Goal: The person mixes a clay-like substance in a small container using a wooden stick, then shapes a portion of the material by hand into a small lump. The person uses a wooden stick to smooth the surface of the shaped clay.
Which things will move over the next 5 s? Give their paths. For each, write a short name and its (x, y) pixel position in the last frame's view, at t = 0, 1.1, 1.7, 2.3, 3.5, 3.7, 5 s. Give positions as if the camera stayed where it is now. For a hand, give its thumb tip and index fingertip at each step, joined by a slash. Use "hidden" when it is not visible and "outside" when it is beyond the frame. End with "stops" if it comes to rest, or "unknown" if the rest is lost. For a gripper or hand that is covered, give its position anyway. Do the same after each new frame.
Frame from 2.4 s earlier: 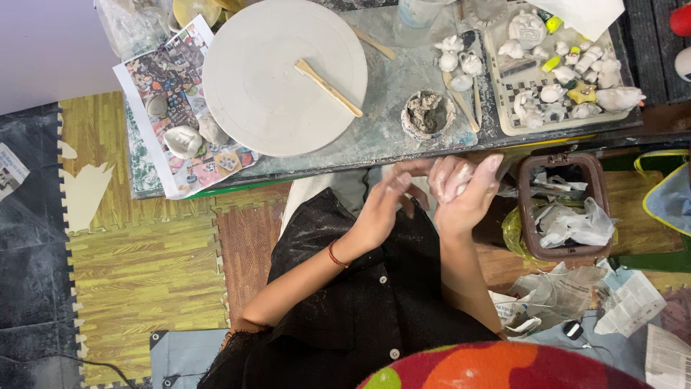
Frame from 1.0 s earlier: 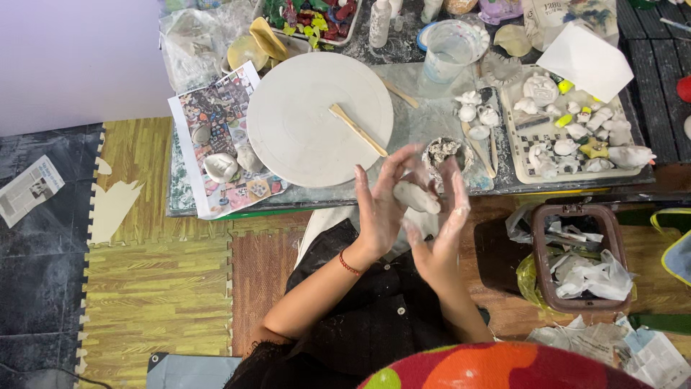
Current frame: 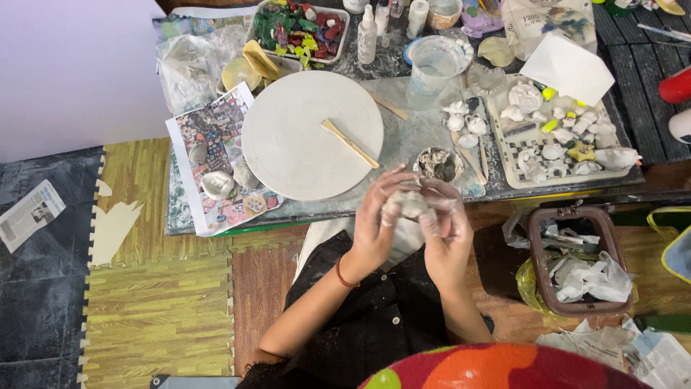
lump of pale gray clay: (409, 204) (410, 217) (393, 201) (402, 208) (463, 193) (462, 201) (410, 210)
left hand: (402, 203)/(411, 183) (406, 218)/(408, 212) (400, 217)/(391, 187) (408, 215)/(410, 210) (374, 188)/(410, 212) (372, 180)/(384, 216) (409, 212)/(413, 193)
right hand: (423, 213)/(424, 200) (419, 222)/(413, 203) (405, 226)/(406, 191) (416, 205)/(408, 181) (463, 200)/(465, 180) (453, 211)/(468, 189) (416, 226)/(429, 220)

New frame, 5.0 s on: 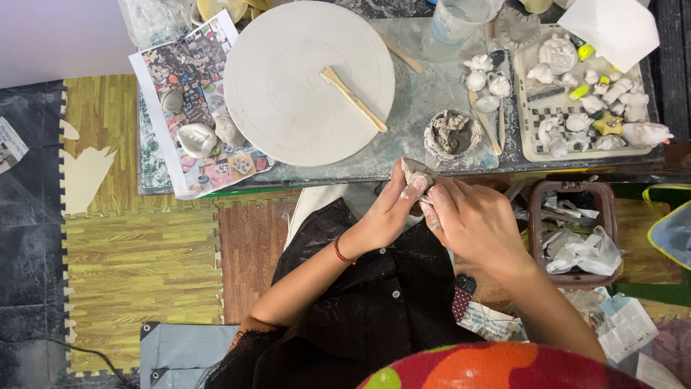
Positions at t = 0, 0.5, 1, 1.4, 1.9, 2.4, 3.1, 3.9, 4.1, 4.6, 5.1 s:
left hand: (417, 186)/(422, 164) (416, 191)/(412, 160) (409, 171)/(432, 177) (410, 173)/(435, 183) (404, 171)/(437, 183) (411, 181)/(431, 184) (415, 185)/(427, 181) (408, 191)/(405, 165) (404, 186)/(407, 163) (397, 187)/(399, 161) (384, 184)/(401, 161)
right hand: (426, 202)/(441, 197) (424, 205)/(436, 197) (442, 200)/(445, 189) (444, 199)/(446, 187) (446, 198)/(450, 186) (448, 206)/(452, 201) (443, 198)/(445, 197) (426, 188)/(432, 164) (432, 185)/(432, 156) (420, 181)/(413, 151) (416, 194)/(431, 173)

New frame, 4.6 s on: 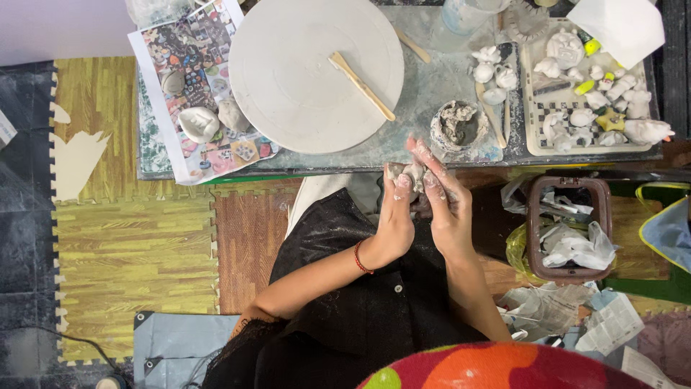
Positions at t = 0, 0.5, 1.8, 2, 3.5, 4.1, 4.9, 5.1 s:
lump of pale gray clay: (410, 176) (412, 174) (425, 181) (425, 183) (416, 187) (421, 194) stops
left hand: (401, 182)/(403, 156) (388, 178)/(405, 155) (403, 181)/(426, 169) (406, 178)/(425, 174) (420, 192)/(421, 178) (424, 201)/(422, 183) (423, 203)/(416, 173) (421, 204)/(417, 173)
right hand: (426, 176)/(420, 145) (423, 189)/(439, 168) (458, 187)/(462, 182) (452, 195)/(456, 187) (440, 198)/(441, 179) (441, 197)/(430, 174) (442, 196)/(433, 169) (444, 196)/(440, 173)

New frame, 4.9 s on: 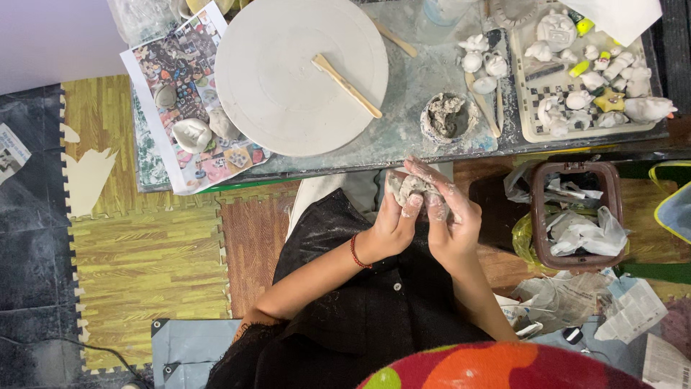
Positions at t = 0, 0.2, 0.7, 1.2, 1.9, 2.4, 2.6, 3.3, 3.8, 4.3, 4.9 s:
lump of pale gray clay: (411, 189) (414, 191) (431, 194) (463, 197) (423, 201) (398, 203) (419, 188) (405, 181) (396, 177) (393, 188) (412, 190)
left hand: (416, 200)/(408, 170) (414, 201)/(408, 170) (389, 180)/(433, 169) (402, 183)/(432, 168) (382, 154)/(419, 157) (363, 154)/(383, 203) (390, 236)/(420, 171) (384, 161)/(399, 126) (379, 140)/(410, 146) (364, 145)/(388, 193) (385, 153)/(439, 156)
right hand: (431, 193)/(421, 166) (432, 193)/(427, 170) (487, 201)/(443, 132) (522, 192)/(457, 188) (391, 226)/(396, 170) (474, 185)/(455, 160) (457, 186)/(438, 154) (564, 150)/(515, 184) (414, 226)/(395, 175) (438, 227)/(458, 137) (396, 195)/(408, 163)

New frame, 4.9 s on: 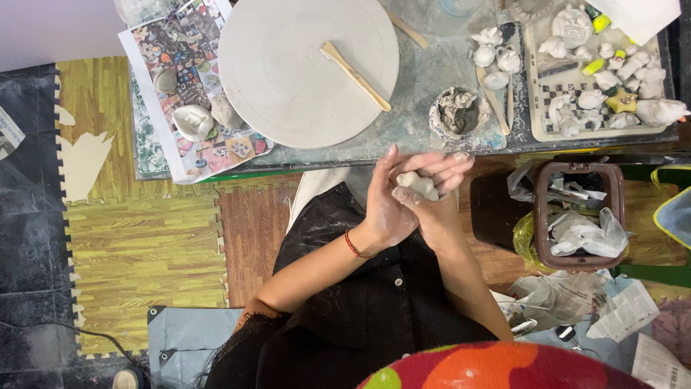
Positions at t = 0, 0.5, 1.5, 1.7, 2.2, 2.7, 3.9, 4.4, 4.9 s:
lump of pale gray clay: (417, 186) (421, 186) (412, 186) (401, 199) (398, 190) (400, 194) (318, 171) (327, 151) (372, 172)
flat wooden sculpting stick: (356, 76) (356, 76) (356, 76) (356, 76) (356, 76) (356, 76) (356, 76) (388, 83) (395, 182)
left hand: (391, 148)/(447, 153) (398, 151)/(448, 144) (378, 158)/(422, 183) (383, 167)/(418, 203) (369, 148)/(394, 179) (381, 154)/(423, 149) (288, 132)/(309, 166) (339, 169)/(329, 94) (346, 132)/(385, 101)
right hand: (400, 191)/(413, 159) (399, 186)/(404, 161) (401, 204)/(396, 148) (414, 180)/(395, 146) (412, 217)/(403, 159) (411, 182)/(407, 175) (367, 109)/(383, 85) (407, 111)/(410, 100) (417, 193)/(421, 191)

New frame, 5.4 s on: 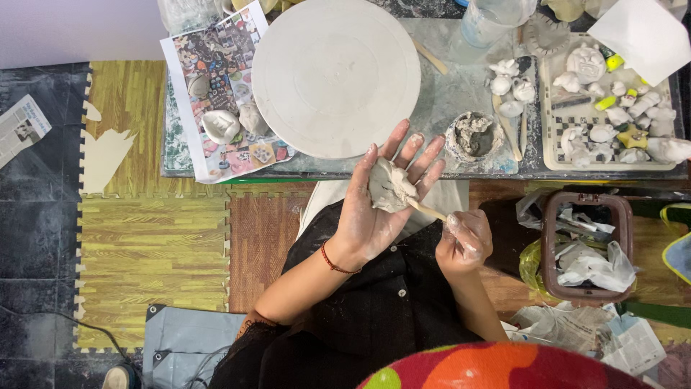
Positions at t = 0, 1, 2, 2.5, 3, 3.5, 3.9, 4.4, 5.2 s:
lump of pale gray clay: (391, 186) (406, 183) (400, 198) (386, 179) (402, 193) (392, 191) (391, 191) (400, 201) (422, 206)
flat wooden sculpting stick: (428, 210) (467, 214) (458, 224) (460, 219) (465, 218) (469, 169) (424, 118) (418, 122) (418, 122)
left hand: (371, 145)/(409, 122) (418, 179)/(427, 139) (443, 195)/(427, 153) (419, 171)/(404, 133) (419, 191)/(427, 129) (406, 190)/(409, 123) (407, 197)/(404, 117) (367, 165)/(407, 170) (436, 204)/(458, 160)
right hand: (448, 218)/(454, 220) (480, 227)/(461, 220) (479, 246)/(475, 235) (480, 239)/(475, 232) (483, 238)/(471, 234) (465, 200)/(465, 184) (392, 163)/(423, 124) (420, 192)/(417, 157) (459, 206)/(458, 168)

